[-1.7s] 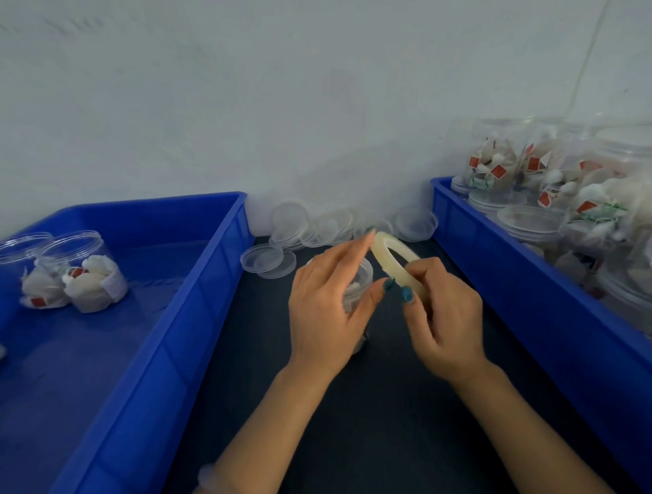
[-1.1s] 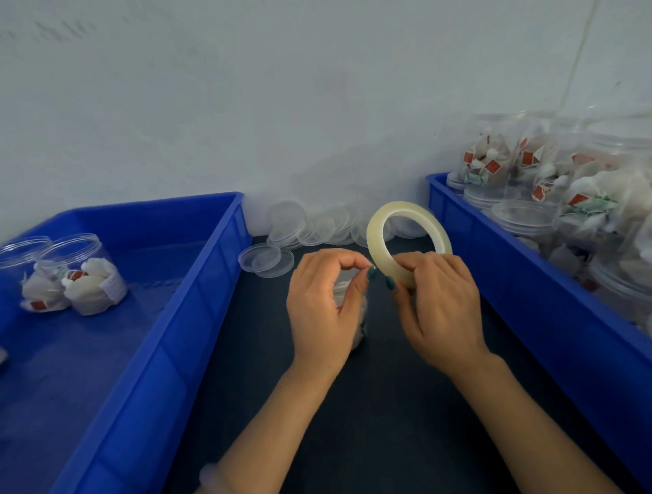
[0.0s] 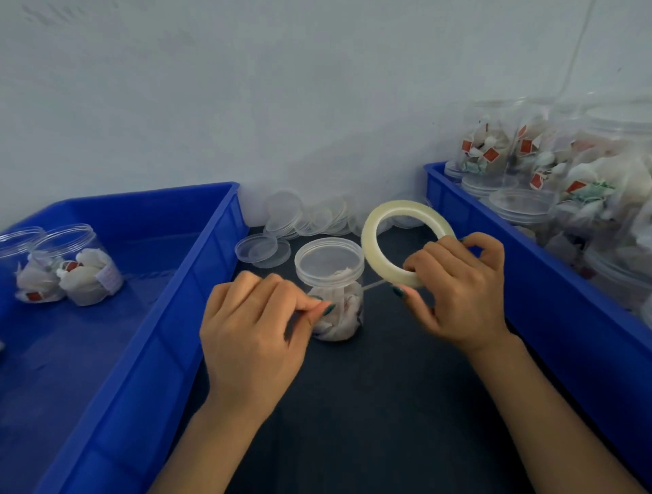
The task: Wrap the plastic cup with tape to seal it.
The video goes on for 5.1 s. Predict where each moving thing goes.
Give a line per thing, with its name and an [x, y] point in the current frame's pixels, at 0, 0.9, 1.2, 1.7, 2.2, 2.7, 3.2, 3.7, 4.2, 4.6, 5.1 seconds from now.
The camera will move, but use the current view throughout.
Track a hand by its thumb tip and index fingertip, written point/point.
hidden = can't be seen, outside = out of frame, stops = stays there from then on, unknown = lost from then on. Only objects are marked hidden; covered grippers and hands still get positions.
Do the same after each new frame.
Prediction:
roll of clear tape: [407, 243] [416, 247] [415, 247] [416, 248] [410, 251] [407, 253] [404, 253] [403, 253] [398, 251] [405, 250] [398, 257]
clear plastic cup of tea bags: [332, 291] [332, 291] [332, 291] [332, 291] [334, 289] [336, 289] [345, 297] [340, 304] [340, 308] stops
left hand: [322, 290]/[300, 306] [291, 288]/[280, 294] [291, 278]/[284, 261] [291, 277]/[298, 251] [324, 277]/[311, 241] [276, 235]/[301, 230] [393, 255]/[359, 239] [382, 282]/[366, 246] [394, 290]/[378, 262] [379, 291]/[365, 239] [393, 292]/[380, 267]
right hand: [402, 265]/[420, 269] [398, 256]/[425, 267] [396, 256]/[424, 265] [399, 256]/[422, 260] [396, 257]/[417, 262] [393, 257]/[413, 264] [395, 256]/[414, 269] [386, 264]/[422, 276] [380, 264]/[406, 273] [396, 267]/[419, 270] [387, 269]/[402, 273]

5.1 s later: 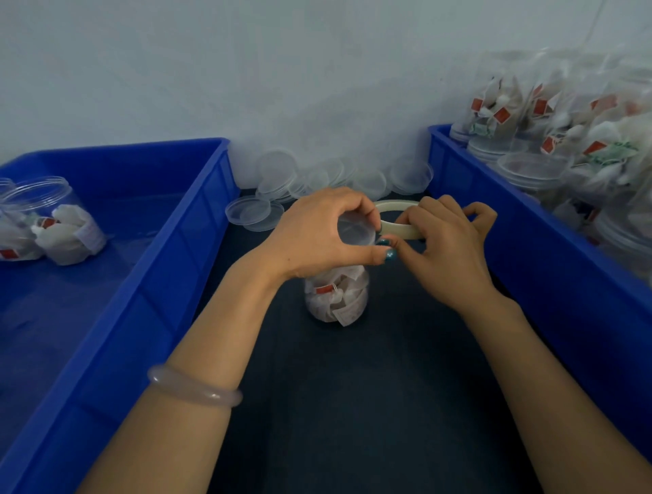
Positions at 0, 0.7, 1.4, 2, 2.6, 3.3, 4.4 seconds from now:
roll of clear tape: [399, 219] [404, 222] [402, 212] [413, 211] [406, 214] [394, 216] [391, 213]
clear plastic cup of tea bags: [337, 273] [339, 270] [352, 276] [333, 276] [336, 274] [325, 275] [326, 279]
left hand: [394, 254]/[381, 229] [375, 257]/[367, 209] [406, 245]/[382, 213] [367, 273]/[374, 224] [378, 254]/[349, 186] [341, 271]/[351, 211] [362, 255]/[351, 214]
right hand: [388, 231]/[402, 237] [400, 226]/[416, 242] [404, 234]/[402, 241] [400, 228]/[419, 234] [388, 225]/[409, 230] [385, 235]/[401, 240] [386, 230]/[391, 238]

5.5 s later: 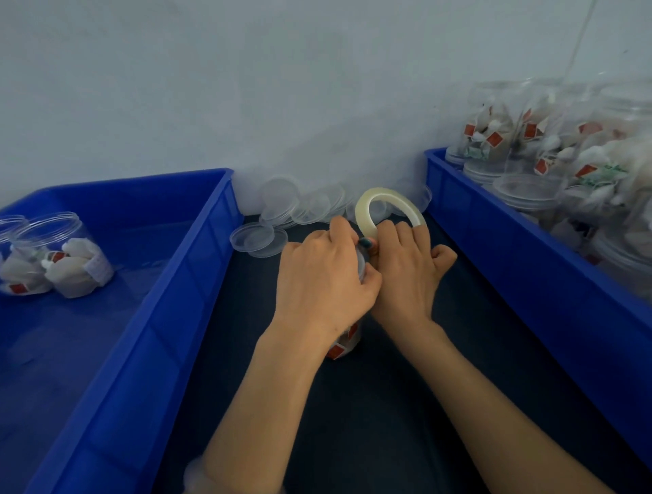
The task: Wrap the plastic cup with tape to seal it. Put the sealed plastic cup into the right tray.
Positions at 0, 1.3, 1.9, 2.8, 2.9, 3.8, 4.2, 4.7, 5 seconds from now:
roll of clear tape: [390, 221] [388, 290] [381, 291] stops
clear plastic cup of tea bags: [338, 306] [355, 321] [337, 309] [537, 123] [538, 124] [548, 135] stops
left hand: [371, 259]/[353, 235] [386, 261]/[378, 258] [281, 263]/[318, 256] [388, 316]/[400, 292] [388, 319]/[401, 296] [381, 320]/[395, 303] [329, 329]/[319, 295] outside outside
right hand: [373, 242]/[376, 250] [373, 310]/[363, 303] [321, 339]/[358, 247] [490, 129]/[587, 86] [493, 131]/[590, 90] [523, 125]/[526, 83] [308, 251]/[273, 235] outside outside

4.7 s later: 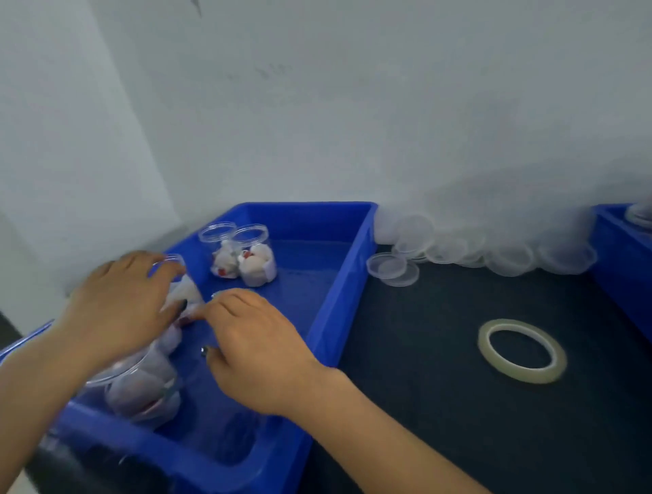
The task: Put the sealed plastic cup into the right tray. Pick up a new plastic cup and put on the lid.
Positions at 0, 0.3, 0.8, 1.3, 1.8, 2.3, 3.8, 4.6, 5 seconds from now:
clear plastic cup of tea bags: [138, 379] [138, 379] [138, 378] [224, 280] [445, 317] [464, 342] [461, 346] [466, 348] [470, 351]
left hand: [183, 304]/[177, 274] [169, 308]/[170, 299] [138, 370]/[122, 370] [223, 307]/[220, 292] [472, 336]/[458, 285] [420, 315]/[408, 281] [494, 284]/[512, 301] [529, 327]/[474, 281] [531, 320]/[452, 281]
right hand: [216, 339]/[203, 309] [180, 354]/[182, 327] [160, 384]/[162, 314] [193, 316]/[252, 217] [422, 346]/[475, 267] [436, 368]/[469, 301] [437, 363]/[471, 303] [443, 365]/[468, 311] [442, 366]/[464, 312]

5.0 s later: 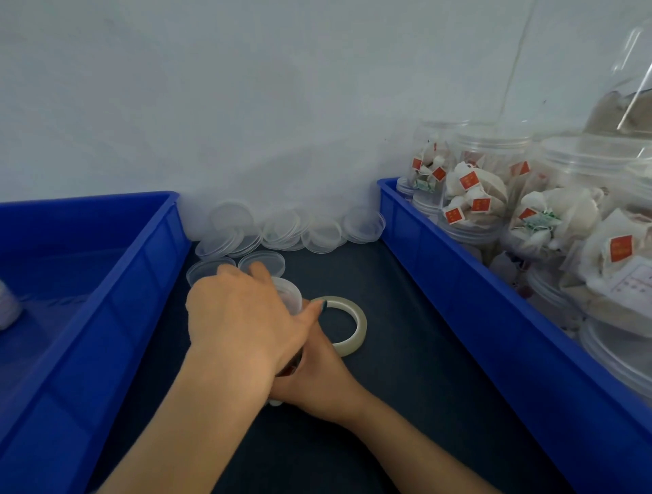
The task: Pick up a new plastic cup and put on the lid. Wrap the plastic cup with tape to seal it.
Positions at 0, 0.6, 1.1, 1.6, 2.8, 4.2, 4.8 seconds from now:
roll of clear tape: [335, 326] [335, 326] [335, 326] [335, 326] [331, 325] [349, 270] [353, 274]
clear plastic cup of tea bags: [277, 348] [264, 358] [263, 356] [262, 354] [257, 354] [252, 348] [252, 348]
translucent round plastic lid: [275, 300] [269, 321] [263, 322] [263, 321] [259, 315] [242, 314] [242, 314]
left hand: [323, 299]/[250, 274] [296, 381]/[317, 307] [310, 336]/[297, 282] [321, 330]/[300, 281] [297, 332]/[296, 274] [344, 254]/[351, 244] [349, 272]/[329, 268]
right hand: [250, 376]/[269, 305] [253, 384]/[269, 304] [249, 380]/[270, 304] [246, 382]/[266, 315] [309, 358]/[319, 332] [343, 288]/[336, 261] [329, 294]/[335, 266]

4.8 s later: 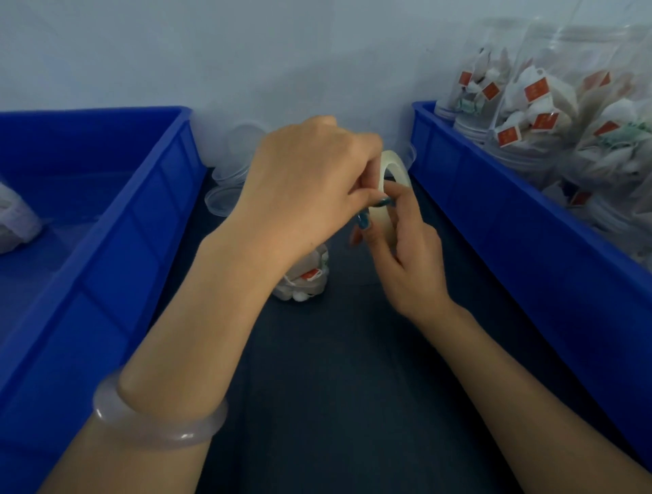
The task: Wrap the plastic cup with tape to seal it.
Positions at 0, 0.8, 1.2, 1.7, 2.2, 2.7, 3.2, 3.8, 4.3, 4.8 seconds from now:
roll of clear tape: [390, 196] [401, 194] [399, 192] [392, 188] [385, 190] [383, 193] [380, 197] [380, 215] [370, 211] [379, 197]
clear plastic cup of tea bags: [297, 257] [297, 257] [297, 257] [297, 257] [297, 257] [302, 249] [309, 258] [308, 266] [307, 270] [302, 262]
translucent round plastic lid: [286, 210] [286, 210] [286, 210] [286, 210] [286, 210] [304, 206] [313, 215] [314, 221] [317, 222] [302, 211]
left hand: [393, 186]/[371, 180] [279, 241]/[254, 250] [265, 236]/[250, 240] [270, 232]/[240, 226] [229, 199]/[240, 195] [358, 218]/[315, 172] [343, 239]/[342, 190] [354, 242]/[356, 198] [375, 242]/[349, 207] [345, 232]/[298, 181]
right hand: [365, 213]/[371, 185] [354, 216]/[395, 229] [349, 212]/[386, 221] [343, 208]/[376, 213] [340, 205]/[370, 212] [366, 211]/[372, 216] [353, 212]/[383, 222] [368, 217]/[395, 237] [359, 229]/[371, 233] [376, 210]/[389, 222]

